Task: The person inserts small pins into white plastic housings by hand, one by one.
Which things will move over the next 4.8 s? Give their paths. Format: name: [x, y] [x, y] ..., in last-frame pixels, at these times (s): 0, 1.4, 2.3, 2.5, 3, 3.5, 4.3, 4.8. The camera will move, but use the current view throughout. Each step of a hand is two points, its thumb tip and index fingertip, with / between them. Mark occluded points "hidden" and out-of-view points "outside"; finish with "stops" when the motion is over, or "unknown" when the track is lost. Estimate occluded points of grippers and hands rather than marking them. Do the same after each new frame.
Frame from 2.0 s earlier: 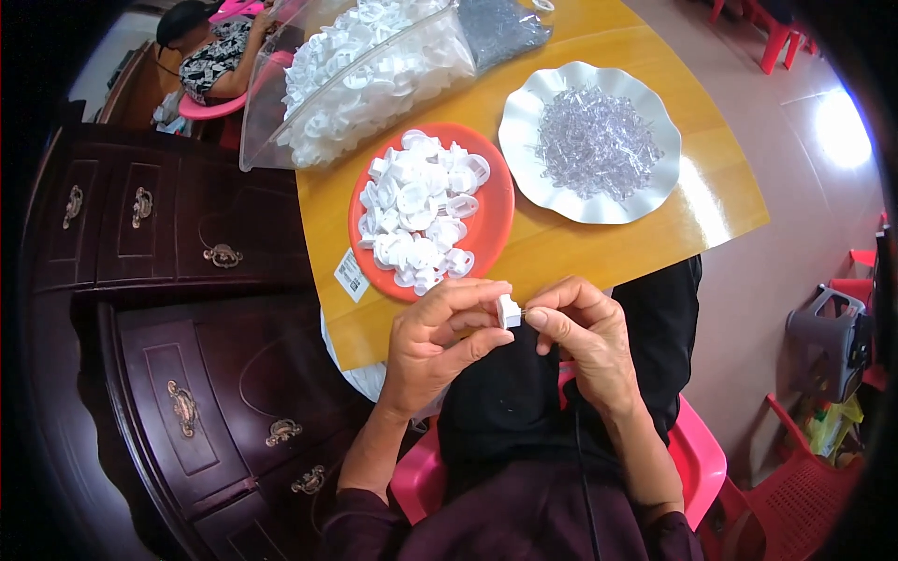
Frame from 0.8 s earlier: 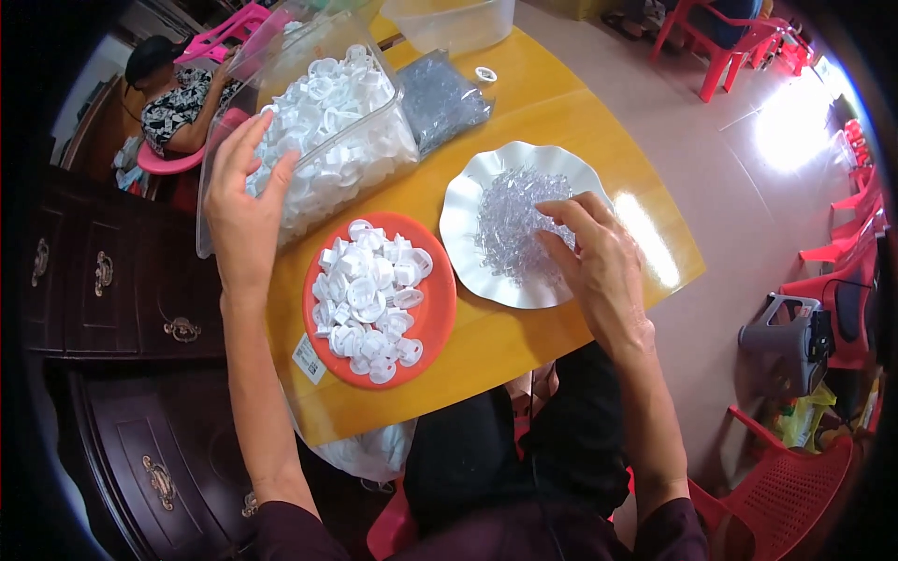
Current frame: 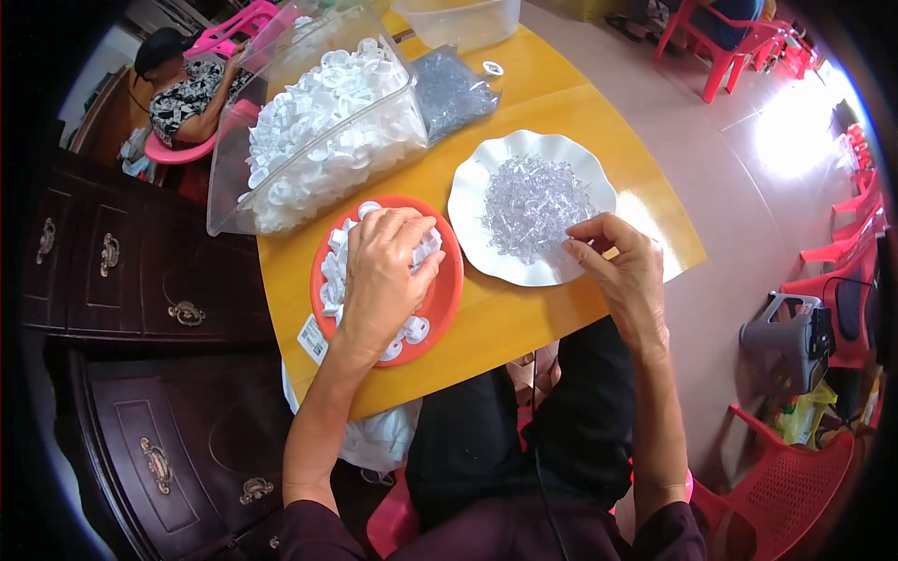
white plastic housing: hidden hidden [430, 343] [429, 354] [429, 368] stops
small metal pin: hidden hidden [453, 341] [452, 351] [451, 359] [451, 367] [448, 373] [451, 376]
left hand: [435, 255]/[429, 222] [438, 319]/[432, 274] [423, 361]/[423, 314] [425, 370]/[424, 323] [402, 365]/[430, 333] [414, 372]/[428, 331] [409, 372]/[432, 335] [410, 375]/[436, 339]
right hand: [570, 247]/[577, 239] [571, 230]/[569, 216] [468, 339]/[461, 329] [467, 350]/[461, 340] [452, 383]/[454, 370] [457, 372]/[460, 360] [453, 381]/[456, 365] [457, 384]/[461, 371]

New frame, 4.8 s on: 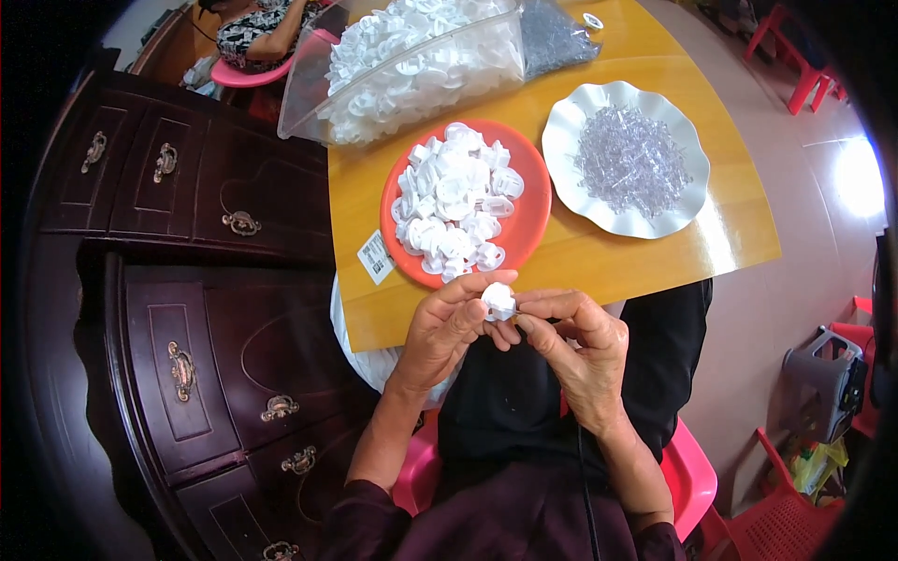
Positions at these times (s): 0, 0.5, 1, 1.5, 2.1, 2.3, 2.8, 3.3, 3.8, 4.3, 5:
white plastic housing: [498, 302] [501, 303] [507, 314] [514, 312] [525, 319] [527, 300] hidden hidden hidden hidden hidden
small metal pin: hidden hidden hidden hidden hidden hidden hidden hidden [542, 260] [527, 285] [534, 284]
left hand: [476, 303]/[507, 272] [489, 309]/[506, 275] [502, 321]/[513, 289] [507, 324]/[514, 286] [517, 334]/[518, 303] [522, 315]/[525, 272] [395, 35]/[381, 3] [471, 162]/[476, 130] [529, 283]/[534, 242] [523, 296]/[520, 280] [452, 272]/[443, 261]
right hand: [522, 323]/[530, 309] [527, 320]/[535, 307] [525, 325]/[531, 314] [538, 317]/[536, 313] [539, 322]/[542, 321] [544, 304]/[548, 301] [646, 182]/[653, 166] [640, 173]/[643, 163] [566, 256]/[559, 252] [537, 293]/[539, 287] [549, 287]/[550, 286]

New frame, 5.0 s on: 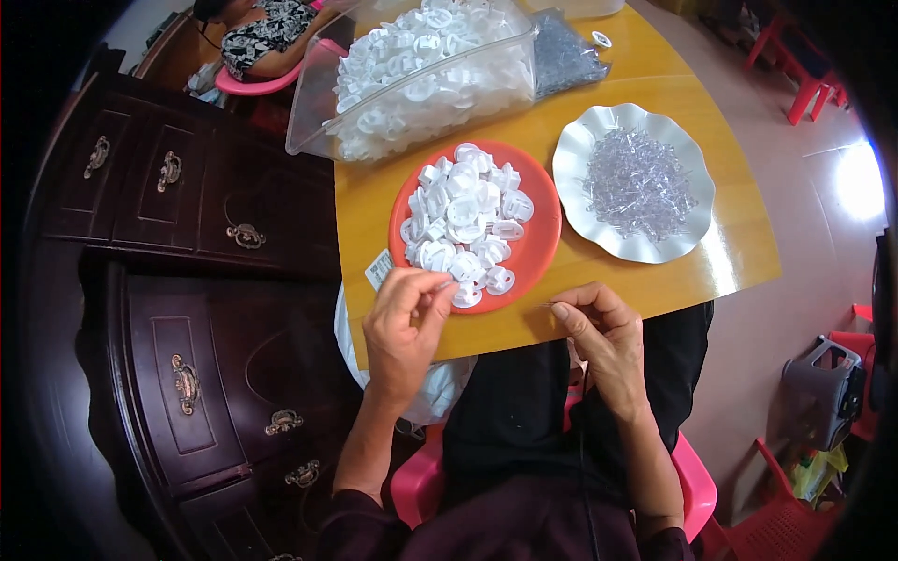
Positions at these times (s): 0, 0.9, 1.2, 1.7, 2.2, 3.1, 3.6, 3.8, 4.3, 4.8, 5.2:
white plastic housing: [467, 295] [485, 299] [509, 307] [505, 313] [511, 317] [509, 319] [509, 320] [509, 323] [520, 331] [528, 331] [536, 327]
small metal pin: [542, 306] [523, 325] [519, 335] [525, 348] [529, 343] [529, 327] [529, 327] [530, 329] [537, 330] [542, 329] hidden
left hand: [462, 294]/[453, 283] [468, 310]/[467, 300] [495, 321]/[493, 309] [503, 334]/[499, 285] [490, 327]/[497, 299] [511, 340]/[507, 297] [515, 345]/[507, 304] [518, 346]/[508, 307] [521, 359]/[518, 315] [524, 357]/[521, 319] [534, 348]/[526, 322]
right hand: [557, 309]/[557, 308] [539, 327]/[538, 320] [533, 341]/[531, 331] [538, 355]/[536, 344] [544, 350]/[539, 340] [540, 331]/[540, 326] [539, 334]/[541, 328] [539, 334]/[540, 329] [546, 337]/[548, 329] [554, 326]/[551, 324] [553, 324]/[552, 324]

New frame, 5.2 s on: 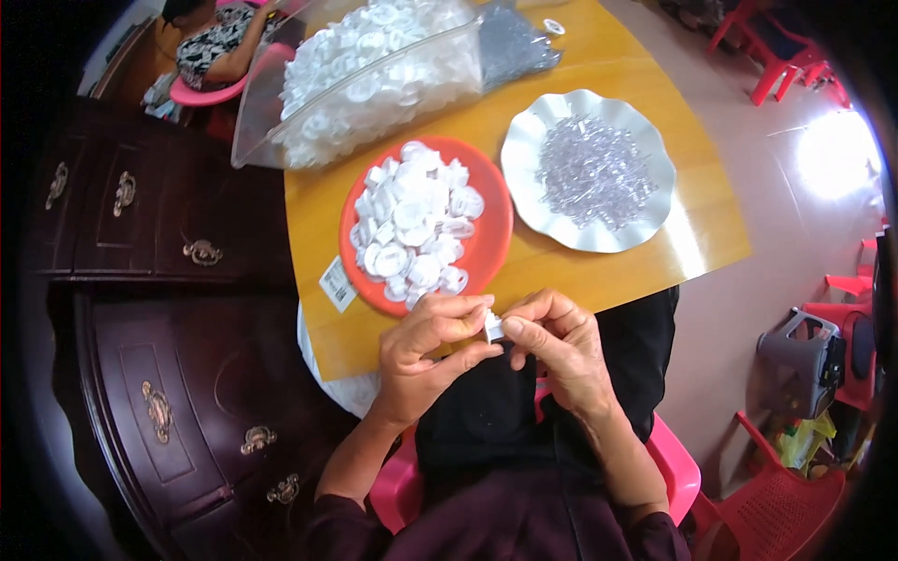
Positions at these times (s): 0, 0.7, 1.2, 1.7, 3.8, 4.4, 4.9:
left hand: [493, 349]/[482, 323] [345, 52]/[339, 24] [346, 69]/[349, 50] [430, 210]/[426, 171] [452, 344]/[437, 308] [466, 355]/[453, 315] [471, 360]/[458, 323]
right hand: [510, 323]/[509, 323] [608, 184]/[617, 166] [593, 185]/[598, 177] [616, 191]/[614, 186] [501, 332]/[494, 319] [497, 336]/[494, 326] [498, 339]/[494, 328]

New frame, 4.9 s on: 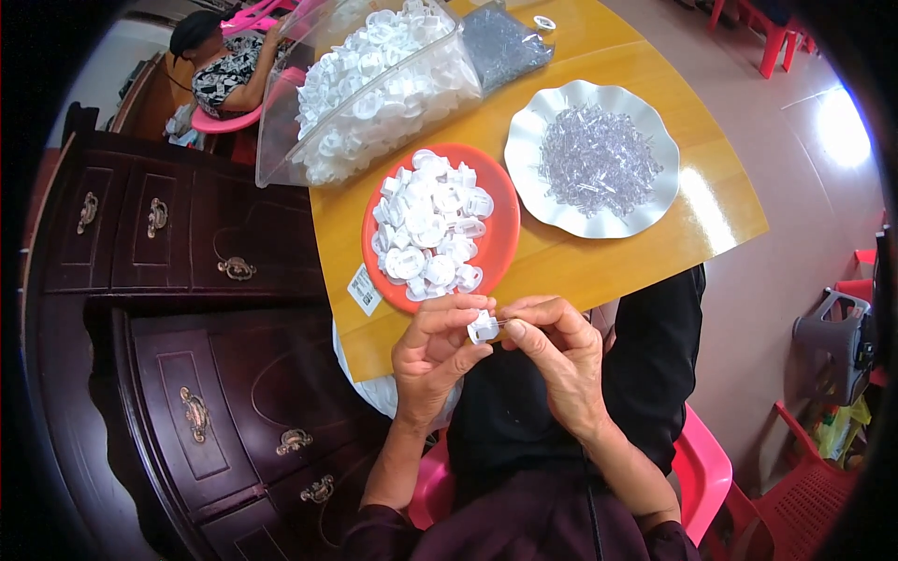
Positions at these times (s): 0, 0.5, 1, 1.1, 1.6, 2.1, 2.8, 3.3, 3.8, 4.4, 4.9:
white plastic housing: [483, 327] [487, 330] [498, 333] [497, 335] [505, 322] [345, 67] hidden hidden hidden hidden hidden
small metal pin: hidden hidden hidden hidden hidden hidden hidden [535, 240] [504, 305] stops
left hand: [490, 352]/[473, 315] [494, 356]/[476, 316] [501, 358]/[483, 322] [502, 359]/[485, 328] [510, 340]/[497, 322] [362, 79]/[347, 59] [358, 71]/[358, 61] [483, 258]/[499, 242] [476, 312]/[498, 306] [462, 317]/[457, 304] [443, 291]/[426, 276]
right hand: [513, 330]/[509, 320] [515, 333]/[513, 324] [524, 329]/[522, 323] [522, 329]/[520, 326] [522, 317]/[526, 320] [623, 177]/[632, 156] [594, 158]/[596, 153] [559, 229]/[539, 223] [517, 301]/[498, 292] [516, 317]/[516, 311] [517, 311]/[519, 307]

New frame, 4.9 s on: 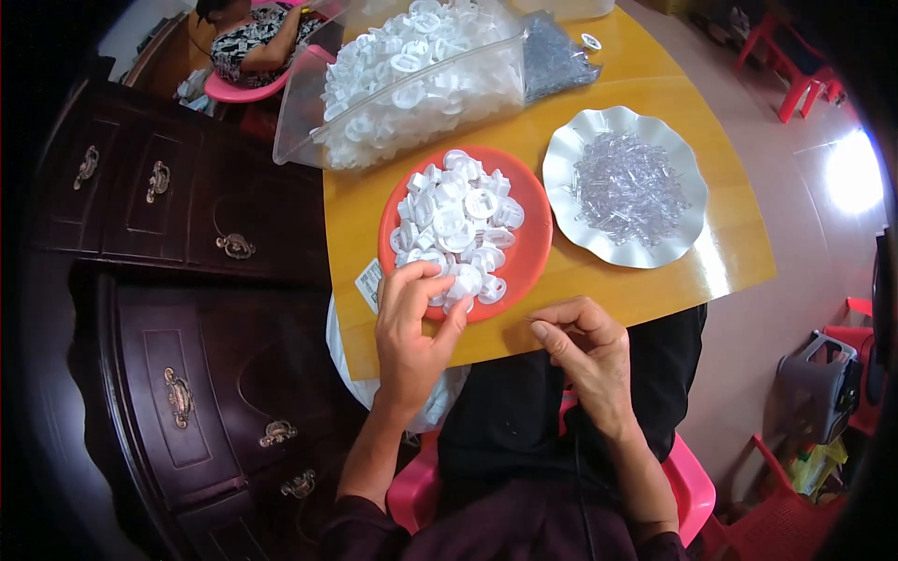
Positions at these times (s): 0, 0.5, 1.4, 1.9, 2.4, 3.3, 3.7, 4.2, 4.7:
white plastic housing: [464, 282] [505, 315] [504, 326] [505, 330] [512, 342] [519, 351] [532, 235] hidden hidden
small metal pin: [523, 324] [522, 333] [523, 334] [525, 336] [526, 345] hidden hidden hidden hidden
left hand: [461, 299]/[447, 282] [502, 340]/[496, 318] [497, 344]/[495, 304] [501, 353]/[499, 312] [506, 363]/[507, 324] [518, 374]/[518, 345] [516, 251]/[520, 212] [403, 52]/[404, 35] [453, 133]/[459, 107]
right hand: [535, 327]/[537, 323] [531, 337]/[534, 327] [529, 336]/[531, 328] [533, 342]/[535, 334] [534, 351]/[534, 339] [535, 357]/[537, 356] [583, 284]/[589, 278] [620, 208]/[626, 197] [626, 203]/[632, 199]

